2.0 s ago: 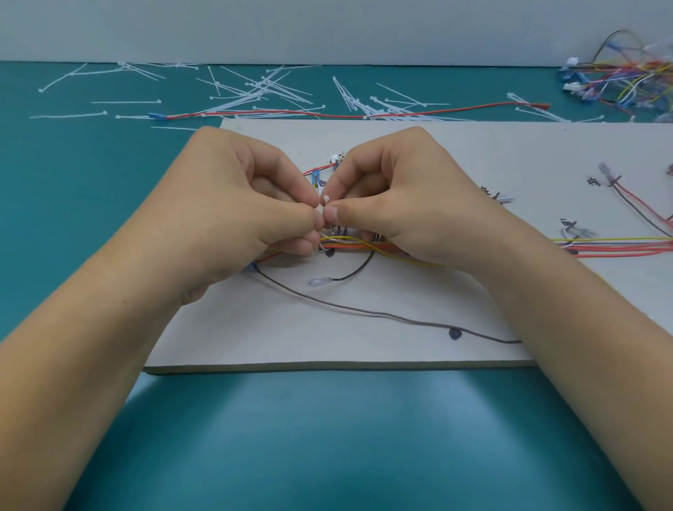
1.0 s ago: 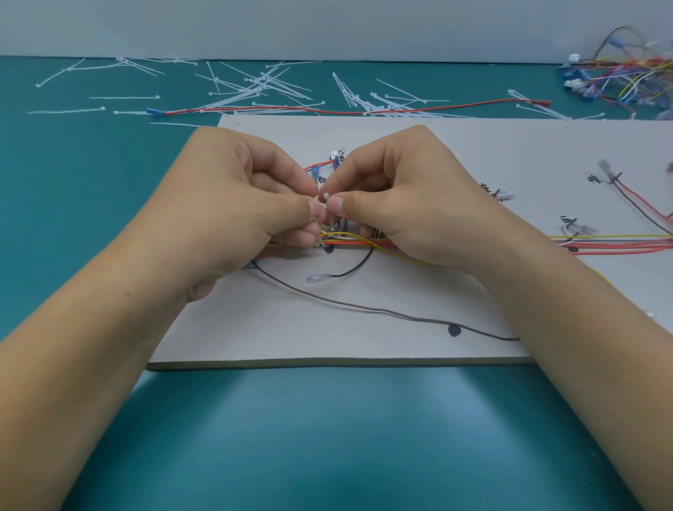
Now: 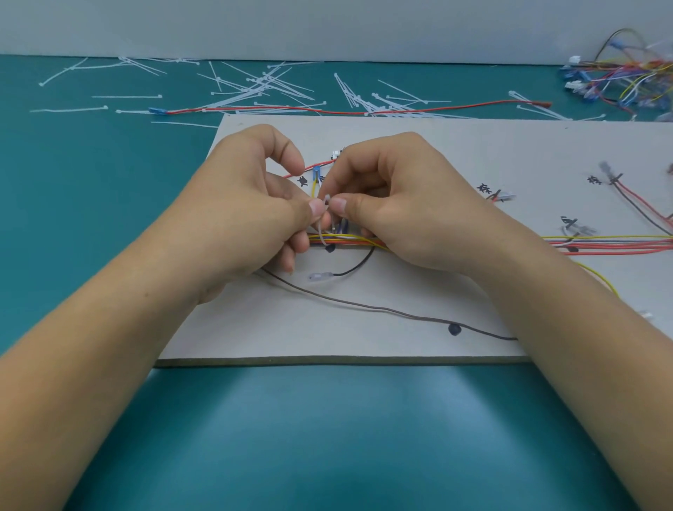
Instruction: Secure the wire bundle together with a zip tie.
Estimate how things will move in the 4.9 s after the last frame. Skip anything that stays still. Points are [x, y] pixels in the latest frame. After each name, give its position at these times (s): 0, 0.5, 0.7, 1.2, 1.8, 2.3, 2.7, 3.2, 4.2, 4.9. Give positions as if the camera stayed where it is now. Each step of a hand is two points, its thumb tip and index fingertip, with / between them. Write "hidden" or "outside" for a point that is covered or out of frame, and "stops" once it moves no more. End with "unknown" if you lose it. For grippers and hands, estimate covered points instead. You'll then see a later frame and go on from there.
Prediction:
white zip tie: [321, 220] [322, 220] [322, 220] [323, 222] [324, 213] [323, 212] [322, 214] [325, 209] [327, 220] [334, 212]
left hand: [314, 205]/[297, 175] [315, 205]/[300, 179] [315, 205]/[301, 182] [316, 205]/[302, 184] [320, 215]/[321, 186] [318, 210]/[316, 193] [316, 225]/[307, 205] [319, 224]/[306, 202] [327, 204]/[321, 213] [326, 215]/[330, 226]
right hand: [337, 206]/[329, 211] [336, 203]/[328, 208] [335, 203]/[327, 207] [340, 202]/[339, 213] [340, 206]/[342, 214] [340, 210]/[339, 216] [334, 211]/[338, 214] [335, 209]/[338, 212] [341, 204]/[342, 208] [347, 185]/[340, 193]

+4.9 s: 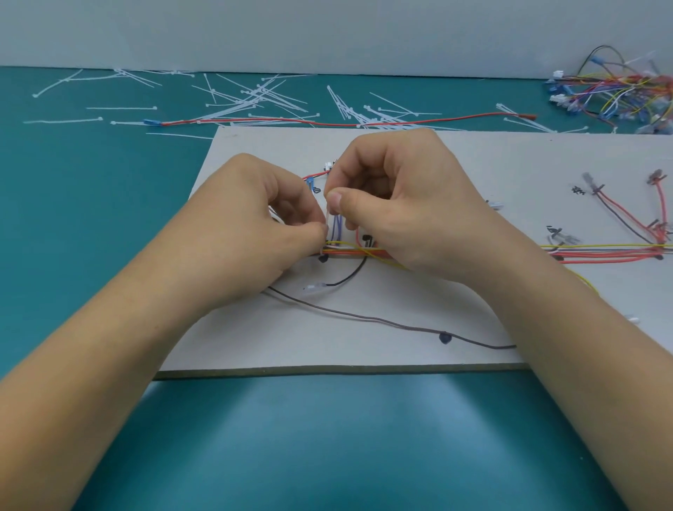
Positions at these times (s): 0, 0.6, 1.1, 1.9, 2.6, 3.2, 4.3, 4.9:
white zip tie: hidden hidden hidden hidden hidden [370, 124] [370, 99] [381, 149]
left hand: [319, 226]/[322, 237] [315, 235]/[317, 251] [320, 234]/[319, 246] [319, 236]/[322, 245] [311, 200]/[322, 208] [310, 203]/[321, 209] [311, 205]/[319, 216] [359, 198]/[359, 178]
right hand: [339, 197]/[332, 204] [337, 174]/[335, 180] [341, 190]/[343, 195] [359, 171]/[351, 175] [382, 115]/[365, 118] [365, 125]/[360, 124] [373, 76]/[366, 80] [395, 136]/[388, 143]

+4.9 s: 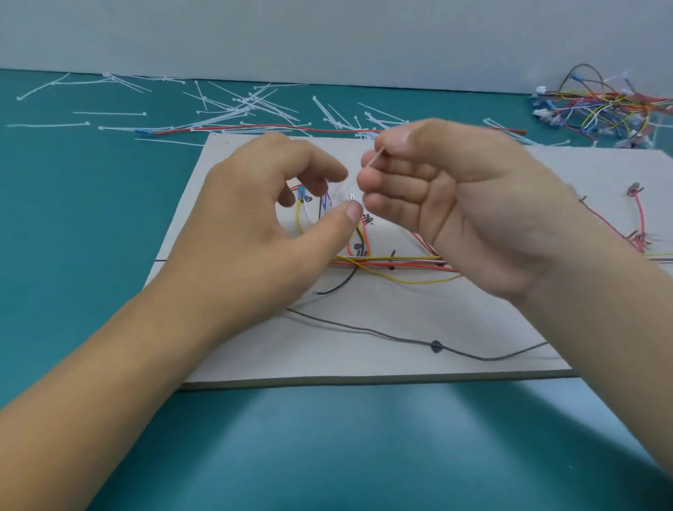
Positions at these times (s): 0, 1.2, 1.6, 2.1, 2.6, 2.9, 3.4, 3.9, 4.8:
white zip tie: [373, 160] [372, 205] [374, 203] [377, 210] [401, 210] [419, 217] [412, 238] [396, 239] [373, 247]
left hand: [352, 208]/[352, 189] [351, 221]/[353, 215] [355, 222]/[362, 221] [355, 225]/[363, 221] [356, 222]/[354, 226] [333, 226]/[346, 234] [340, 239]/[351, 239] [336, 223]/[335, 239] [343, 214]/[366, 212]
right hand: [387, 148]/[380, 154] [388, 219]/[387, 203] [396, 214]/[394, 193] [398, 217]/[402, 200] [444, 205]/[446, 198] [464, 205]/[462, 201] [458, 225]/[445, 217] [437, 229]/[429, 230] [403, 240]/[397, 243]

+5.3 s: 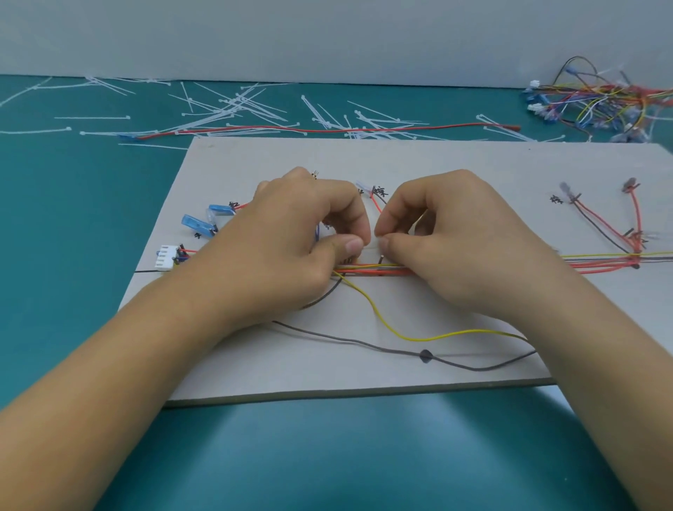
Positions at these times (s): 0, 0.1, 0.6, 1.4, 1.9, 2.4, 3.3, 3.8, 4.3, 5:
white zip tie: [367, 247] [368, 247] [349, 253] [358, 245] [359, 249] [357, 247] [357, 239] [357, 237] [358, 230] [362, 229]
left hand: [359, 239]/[367, 241] [349, 237]/[360, 238] [309, 226]/[310, 240] [323, 209]/[311, 232] [370, 215]/[342, 226] [344, 228]/[347, 230] [342, 227]/[357, 226] [344, 229]/[360, 226] [350, 227]/[357, 221] [357, 226]/[362, 223]
right hand: [389, 237]/[383, 243] [389, 236]/[382, 242] [395, 238]/[388, 242] [393, 239]/[387, 243] [384, 241]/[379, 246] [381, 236]/[380, 239] [370, 229]/[373, 233] [367, 231]/[370, 235] [364, 229]/[368, 230] [367, 225]/[369, 232]

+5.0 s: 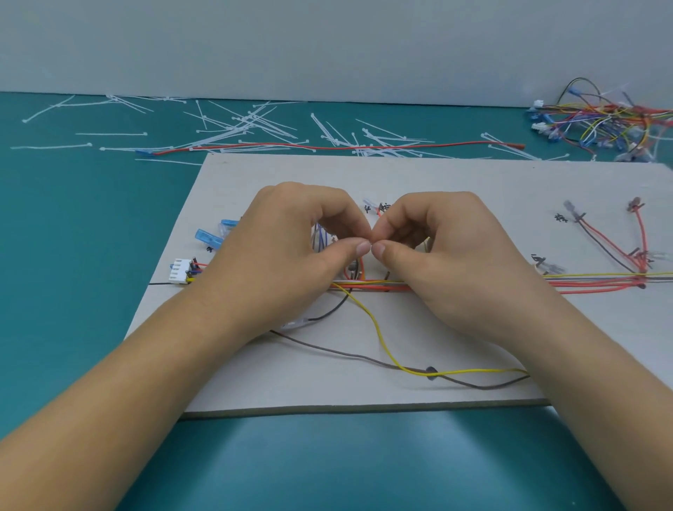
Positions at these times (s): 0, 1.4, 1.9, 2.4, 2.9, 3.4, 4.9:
white zip tie: [369, 247] [372, 239] [377, 246] [368, 247] [377, 246] [380, 246] [326, 243]
left hand: [364, 243]/[369, 241] [357, 235]/[360, 244] [362, 246]/[364, 249] [363, 243]/[365, 243] [358, 253]/[361, 256] [358, 254]/[361, 259] [331, 330]/[332, 324]
right hand: [375, 243]/[376, 250] [389, 226]/[390, 236] [396, 229]/[387, 231] [374, 234]/[383, 250] [397, 221]/[407, 241] [402, 223]/[414, 242] [408, 345]/[415, 327]

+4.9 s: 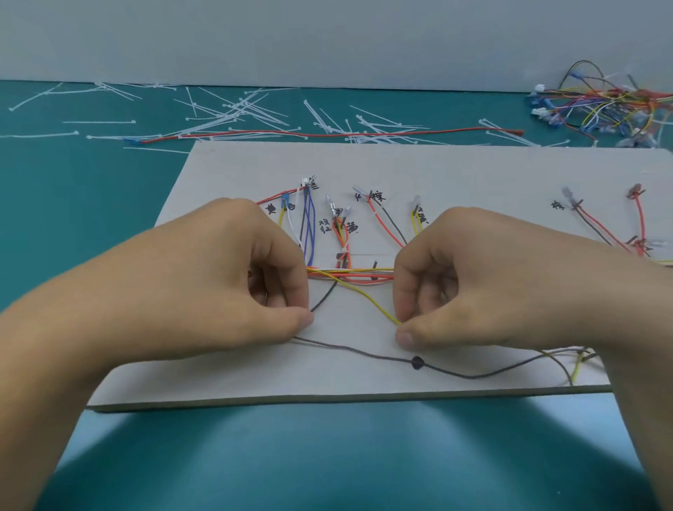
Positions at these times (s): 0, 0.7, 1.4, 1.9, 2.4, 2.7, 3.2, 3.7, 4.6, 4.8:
white zip tie: hidden hidden hidden hidden hidden hidden [346, 141] [367, 121] [364, 178] [370, 198]
left hand: [313, 319]/[315, 313] [350, 290]/[334, 296] [344, 264]/[336, 267] [294, 273]/[291, 264] [278, 258]/[276, 264] [282, 255]/[283, 261] [279, 255]/[277, 260] [278, 255]/[272, 261] [275, 207]/[266, 209] [293, 200]/[292, 214]
right hand: [393, 334]/[401, 316] [365, 328]/[387, 349] [382, 264]/[387, 276] [320, 269]/[331, 277] [373, 130]/[358, 133] [335, 140]/[320, 134] [346, 138]/[343, 138] [387, 107]/[387, 100] [422, 161]/[427, 140] [409, 188]/[420, 159]

